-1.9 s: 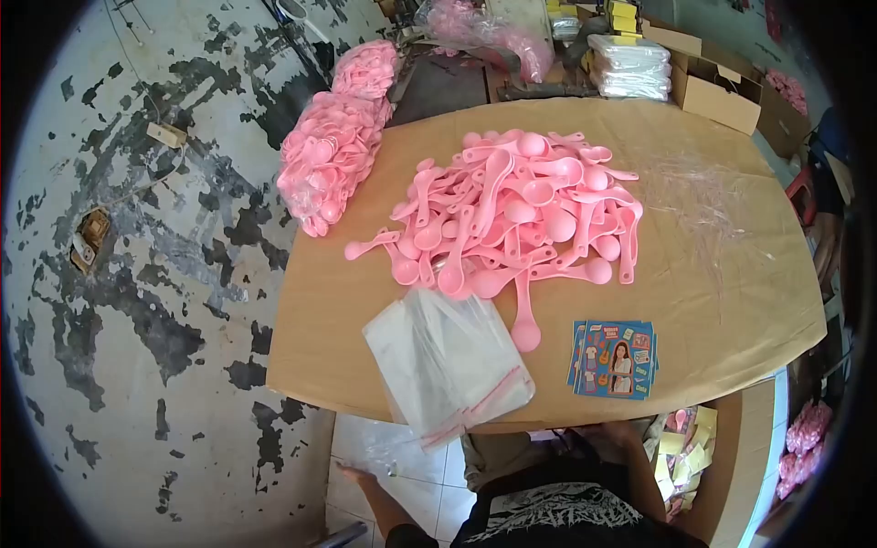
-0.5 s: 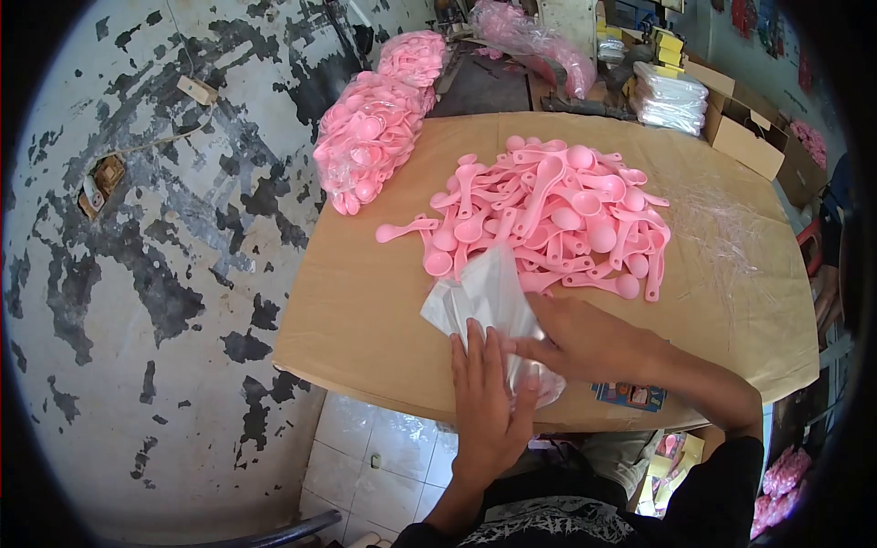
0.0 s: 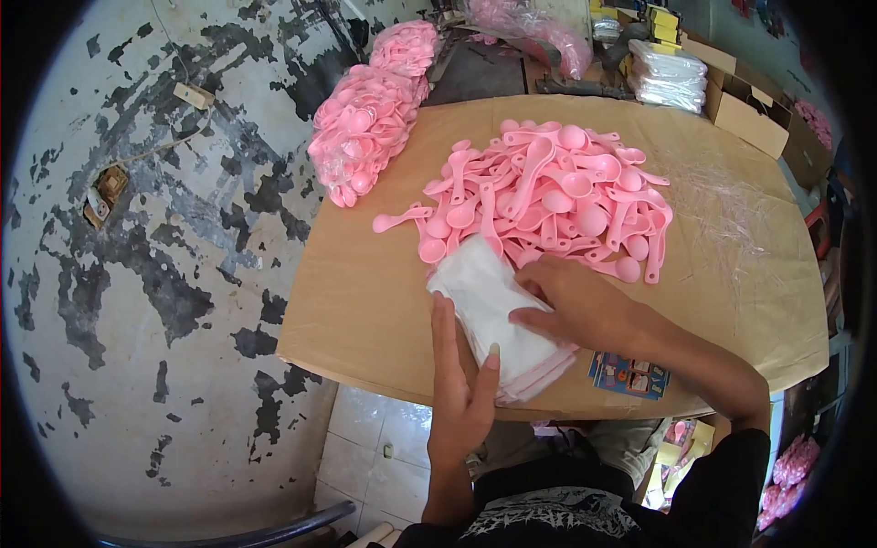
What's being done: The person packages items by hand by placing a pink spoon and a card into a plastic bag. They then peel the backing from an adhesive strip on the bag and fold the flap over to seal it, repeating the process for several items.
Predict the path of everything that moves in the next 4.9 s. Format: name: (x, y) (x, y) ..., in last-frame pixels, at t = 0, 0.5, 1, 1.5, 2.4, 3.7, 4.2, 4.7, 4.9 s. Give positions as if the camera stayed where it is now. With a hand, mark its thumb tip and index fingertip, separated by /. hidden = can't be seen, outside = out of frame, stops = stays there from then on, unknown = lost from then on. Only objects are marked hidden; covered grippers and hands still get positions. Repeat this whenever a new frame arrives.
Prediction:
stack of clear plastic bags: (499, 319) (506, 315) (529, 320) stops
clear plastic bag: hidden (537, 252) (574, 286) (505, 166) (495, 185) (525, 193) (507, 169) (518, 186) (518, 185)
blue picture card: (633, 374) (633, 374) (633, 374) (633, 374) (591, 216) (507, 190) (488, 171) (501, 185) (499, 184)
left hand: (499, 355)/(464, 302) (512, 378)/(500, 330) (580, 274)/(583, 246) (531, 161)/(536, 154) (556, 188)/(551, 180) (525, 195)/(516, 155) (510, 164)/(497, 130) (551, 199)/(537, 156) (543, 190)/(527, 151)
right hand: (519, 312)/(532, 288) (565, 238)/(565, 243) (615, 264)/(618, 273) (633, 363)/(621, 312) (595, 226)/(584, 212) (614, 281)/(625, 283) (620, 325)/(622, 315) (620, 196)/(610, 180) (622, 196)/(607, 183)

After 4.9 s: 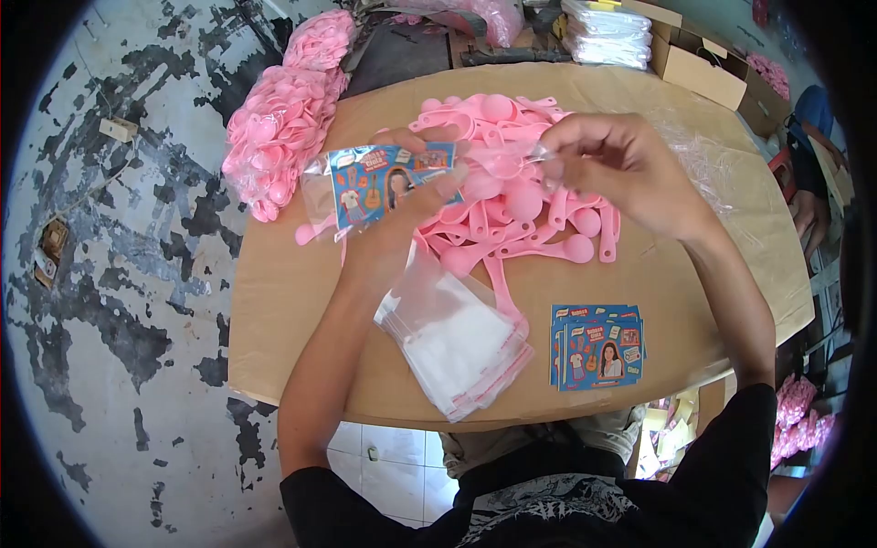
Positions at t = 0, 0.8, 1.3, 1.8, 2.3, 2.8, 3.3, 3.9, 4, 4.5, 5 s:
clear plastic bag: (418, 178) (412, 168) (418, 167) (460, 194) (631, 174) (591, 289) (563, 250) (572, 260) (572, 262) (584, 271) (583, 232)
blue picture card: (393, 182) (389, 169) (395, 165) (440, 186) (627, 184) (611, 318) (581, 271) (592, 281) (592, 284) (604, 293) (610, 246)
pink plastic spoon: hidden (562, 178) (535, 149) (533, 196) (621, 193) (584, 290) (556, 240) (563, 246) (563, 248) (577, 254) (574, 240)
left hand: (450, 180)/(426, 134) (418, 164)/(409, 126) (408, 161)/(404, 126) (488, 210)/(461, 141) (553, 260)/(535, 142) (606, 310)/(625, 251) (527, 201)/(531, 171) (545, 214)/(556, 193) (542, 218)/(555, 198) (552, 229)/(568, 188) (545, 204)/(548, 185)
right hand: (556, 172)/(535, 157) (565, 187)/(569, 164) (565, 167)/(556, 141) (551, 223)/(531, 183) (677, 142)/(683, 134) (582, 204)/(552, 146) (570, 177)/(565, 150) (574, 193)/(551, 165) (574, 194)/(553, 171) (615, 119)/(606, 107) (686, 92)/(674, 73)

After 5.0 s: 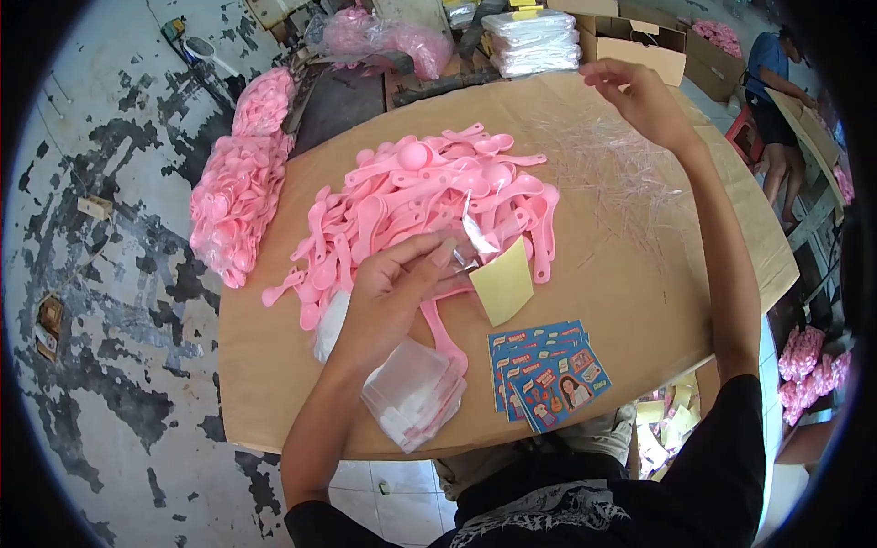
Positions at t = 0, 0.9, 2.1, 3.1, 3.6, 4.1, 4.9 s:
clear plastic bag: (491, 267) (477, 293) (492, 304) hidden hidden hidden hidden
blue picture card: (503, 282) (484, 307) (494, 317) hidden hidden hidden hidden
pink plastic spoon: (475, 279) (466, 256) (478, 264) hidden hidden hidden hidden
clear plastic bag: hidden hidden hidden (391, 367) (369, 239) (348, 241) (374, 270)
blue picture card: (565, 389) (565, 389) (565, 389) (565, 389) (565, 389) (555, 364) (496, 294)
left hand: (443, 251)/(453, 227) (427, 250)/(451, 231) (476, 314)/(450, 276) (371, 399)/(386, 387) (402, 259)/(439, 254) (394, 233)/(416, 227) (443, 271)/(460, 258)
right hand: (601, 87)/(586, 70) (492, 241)/(471, 229) (508, 273)/(485, 248) (426, 347)/(443, 336) (535, 365)/(532, 338) (553, 361)/(543, 331) (506, 314)/(493, 298)

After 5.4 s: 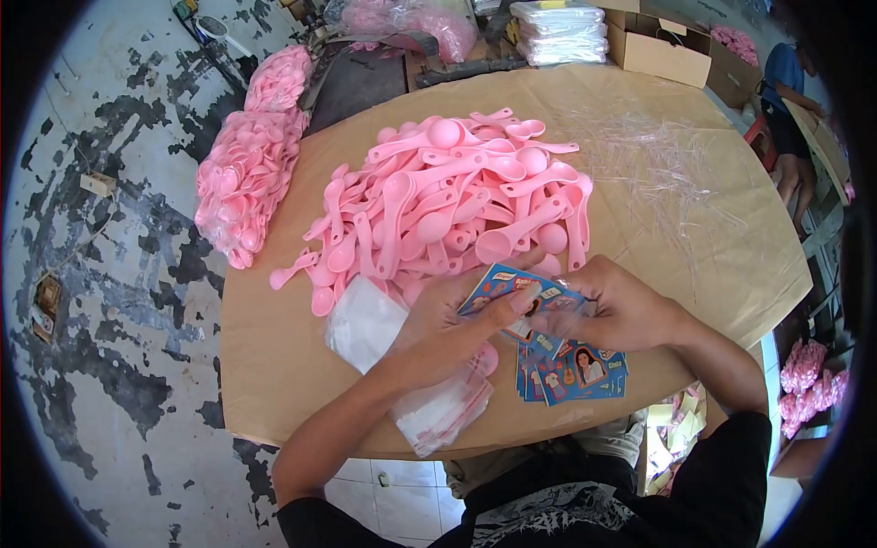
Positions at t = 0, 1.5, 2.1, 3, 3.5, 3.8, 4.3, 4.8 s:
clear plastic bag: (493, 301) (452, 275) (399, 231) (453, 246) (636, 223) (566, 336) (545, 343) (544, 357)
blue picture card: (523, 304) (410, 279) (374, 233) (414, 255) (606, 237) (584, 305) (549, 386) (543, 390)
pink plastic spoon: hidden hidden (559, 167) (502, 241) (627, 232) (568, 336) (545, 343) (543, 337)
left hand: (527, 297)/(534, 271) (457, 287)/(425, 227) (406, 235)/(383, 190) (464, 254)/(422, 210) (483, 279)/(451, 197) (570, 384)/(572, 322) (525, 304)/(549, 278) (510, 309)/(523, 280)
right hand: (544, 323)/(532, 320) (585, 249)/(551, 254) (575, 179)/(574, 168) (580, 252)/(545, 242) (712, 207)/(726, 193) (600, 310)/(595, 289) (569, 280)/(559, 232) (553, 286)/(541, 261)

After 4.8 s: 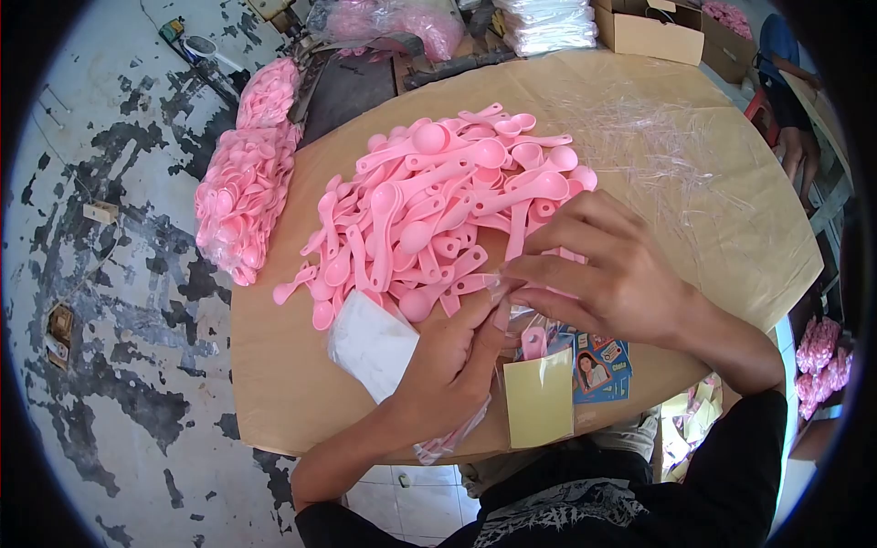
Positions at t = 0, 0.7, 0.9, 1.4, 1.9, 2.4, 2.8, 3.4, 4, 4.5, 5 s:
clear plastic bag: (536, 367) (536, 383) (536, 341) (523, 320) (528, 341) (523, 320) (521, 329) (574, 321) hidden hidden hidden
blue picture card: (539, 399) (531, 414) (546, 377) (531, 354) (538, 365) (525, 332) (521, 341) (578, 333) hidden hidden hidden
pink plastic spoon: (534, 347) (540, 362) (528, 337) (512, 304) (512, 318) (510, 278) (513, 282) (543, 274) hidden hidden hidden
thin adhesive backing strip: hidden (537, 298) (679, 204) hidden hidden hidden hidden hidden hidden hidden hidden
clear plastic bag: hidden hidden hidden hidden hidden hidden hidden hidden (414, 393) (408, 377) (443, 334)
left hand: (499, 319)/(514, 287) (520, 342)/(536, 301) (472, 293)/(499, 262) (472, 279)/(495, 260) (488, 284)/(504, 253) (478, 287)/(495, 256) (472, 291)/(492, 280) (444, 279)/(432, 231) (373, 401)/(396, 382) (382, 414)/(406, 395) (488, 337)/(501, 314)
right hand: (542, 294)/(525, 270) (554, 281)/(572, 270) (680, 186)/(680, 173) (564, 281)/(544, 259) (534, 309)/(509, 290) (564, 261)/(532, 262) (579, 272)/(548, 285) (583, 279)/(560, 249) (460, 392)/(475, 361) (444, 344)/(449, 338) (498, 321)/(486, 307)

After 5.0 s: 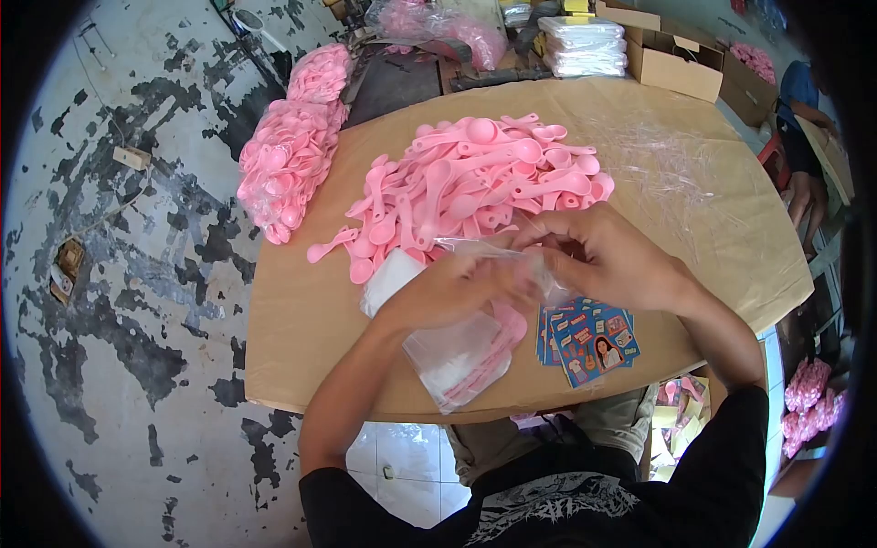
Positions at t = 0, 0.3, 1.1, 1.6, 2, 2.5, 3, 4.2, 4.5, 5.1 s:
clear plastic bag: (493, 271) (468, 234) (448, 204) (439, 208) (454, 220) (503, 240) (485, 246) (418, 205) (469, 227) (610, 233)
blue picture card: (598, 347) (598, 347) (559, 229) (543, 229) (526, 246) (511, 242) (466, 239) (382, 209) (427, 233) (595, 258)
pink plastic spoon: hidden hidden hidden hidden hidden hidden hidden (512, 207) (497, 232) (619, 246)
left hand: (530, 275)/(535, 269) (472, 214)/(506, 209) (478, 211)/(471, 184) (477, 207)/(479, 189) (509, 231)/(511, 215) (458, 201)/(491, 174) (506, 253)/(490, 196) (430, 208)/(419, 162) (495, 242)/(470, 196) (556, 289)/(525, 198)
right hand: (541, 261)/(530, 253) (597, 303)/(594, 281) (570, 239)/(557, 236) (558, 245)/(544, 240) (551, 253)/(541, 254) (532, 241)/(524, 245) (494, 244)/(474, 229) (561, 216)/(543, 206) (553, 237)/(525, 212) (623, 169)/(619, 175)

